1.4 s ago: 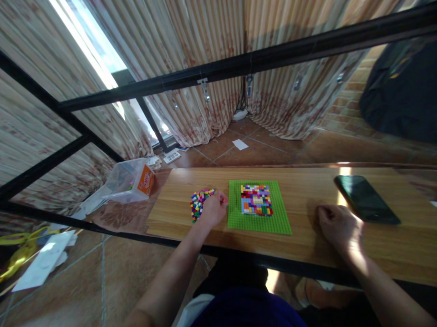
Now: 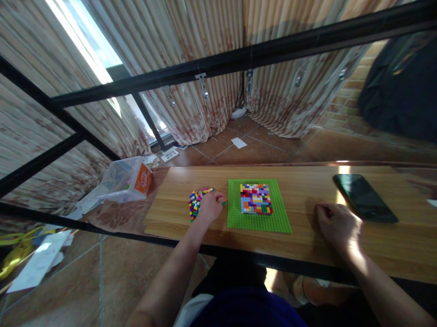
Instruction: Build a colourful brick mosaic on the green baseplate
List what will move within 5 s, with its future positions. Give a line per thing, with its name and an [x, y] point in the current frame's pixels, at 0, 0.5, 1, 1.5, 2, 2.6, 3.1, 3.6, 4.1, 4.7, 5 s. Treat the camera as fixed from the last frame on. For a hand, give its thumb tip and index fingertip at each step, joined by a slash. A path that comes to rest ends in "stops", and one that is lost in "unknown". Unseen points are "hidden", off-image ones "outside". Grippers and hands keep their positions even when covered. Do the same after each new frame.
small green brick: [224, 203] [224, 203] [224, 203] [226, 205] [224, 198] [244, 193] [246, 194] [247, 194] hidden hidden hidden
left hand: [220, 199]/[225, 200] [219, 197]/[224, 199] [223, 203]/[229, 206] [224, 202]/[229, 203] [221, 199]/[227, 199] [243, 195]/[247, 194] [244, 196]/[249, 195] [244, 196]/[249, 196] [244, 200]/[249, 196] [223, 204]/[227, 191] [220, 205]/[227, 204]

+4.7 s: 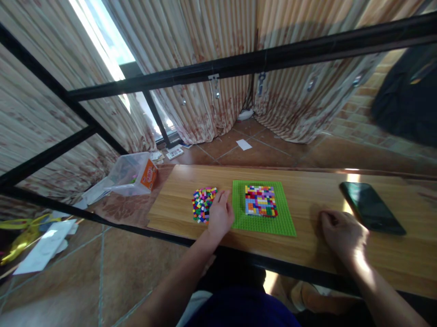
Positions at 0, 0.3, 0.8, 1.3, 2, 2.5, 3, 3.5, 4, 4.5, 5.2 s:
small magenta brick: [226, 198] [226, 198] [227, 199] [230, 200] [226, 200] [226, 199] [225, 200] [246, 195] [254, 191] hidden hidden
left hand: [227, 203]/[231, 191] [223, 204]/[230, 204] [227, 202]/[232, 199] [229, 203]/[231, 202] [227, 201]/[229, 203] [224, 201]/[230, 201] [227, 202]/[225, 198] [244, 198]/[251, 200] [254, 194]/[256, 197] [252, 193]/[253, 196] [251, 199]/[253, 195]

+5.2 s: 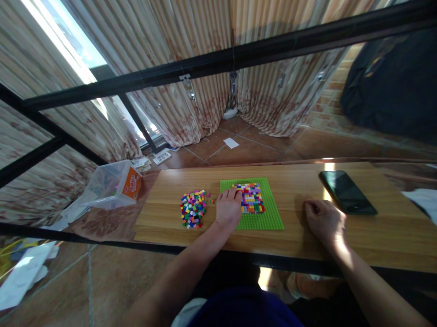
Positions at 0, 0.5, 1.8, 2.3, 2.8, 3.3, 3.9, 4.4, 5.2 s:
small orange brick: [212, 201] hidden hidden [232, 192] [240, 192] [238, 192] hidden hidden hidden
small green brick: hidden hidden hidden hidden hidden hidden [213, 204] [221, 201] [236, 197]
left hand: [239, 198]/[241, 194] [226, 203]/[231, 191] [214, 203]/[218, 206] [232, 197]/[236, 196] [238, 196]/[242, 197] [234, 194]/[238, 198] [234, 201]/[239, 196] [213, 206]/[219, 196] [234, 200]/[239, 200]

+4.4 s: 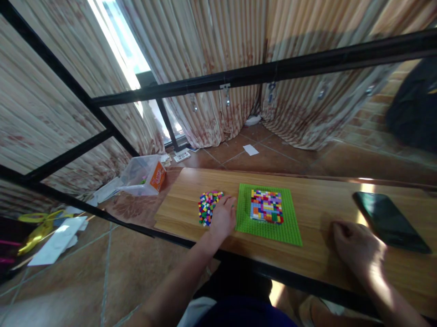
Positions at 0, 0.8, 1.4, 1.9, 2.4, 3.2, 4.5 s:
small green brick: [240, 205] [256, 203] [263, 200] hidden hidden hidden hidden
left hand: [231, 208]/[238, 200] [253, 206]/[258, 206] [261, 203]/[264, 204] [258, 204]/[263, 199] [263, 213]/[263, 201] [259, 214]/[262, 201] [232, 200]/[234, 201]

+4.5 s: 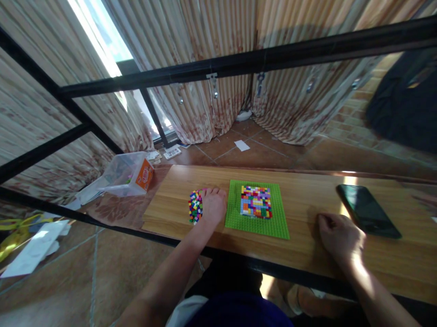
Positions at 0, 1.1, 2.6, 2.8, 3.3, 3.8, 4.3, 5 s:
left hand: [222, 197]/[225, 198] [253, 196]/[257, 199] [248, 204]/[254, 197] [247, 205]/[253, 197] [250, 208]/[254, 197] [210, 200]/[209, 194] [214, 199]/[218, 196] [239, 201]/[244, 194]

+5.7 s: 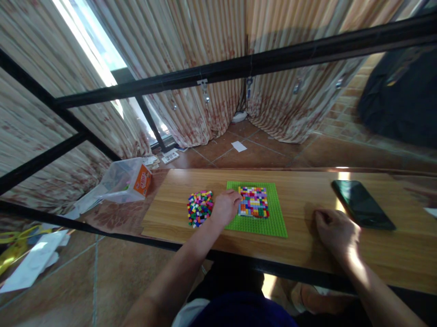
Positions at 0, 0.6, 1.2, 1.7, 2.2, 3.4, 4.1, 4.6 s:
small pink brick: hidden hidden hidden hidden hidden [211, 206] [232, 200] [256, 191]
left hand: [239, 199]/[242, 204] [239, 201]/[242, 203] [237, 206]/[243, 202] [214, 207]/[214, 197] [213, 206]/[210, 197] [205, 207]/[213, 199] [231, 200]/[235, 203] [256, 196]/[256, 197]

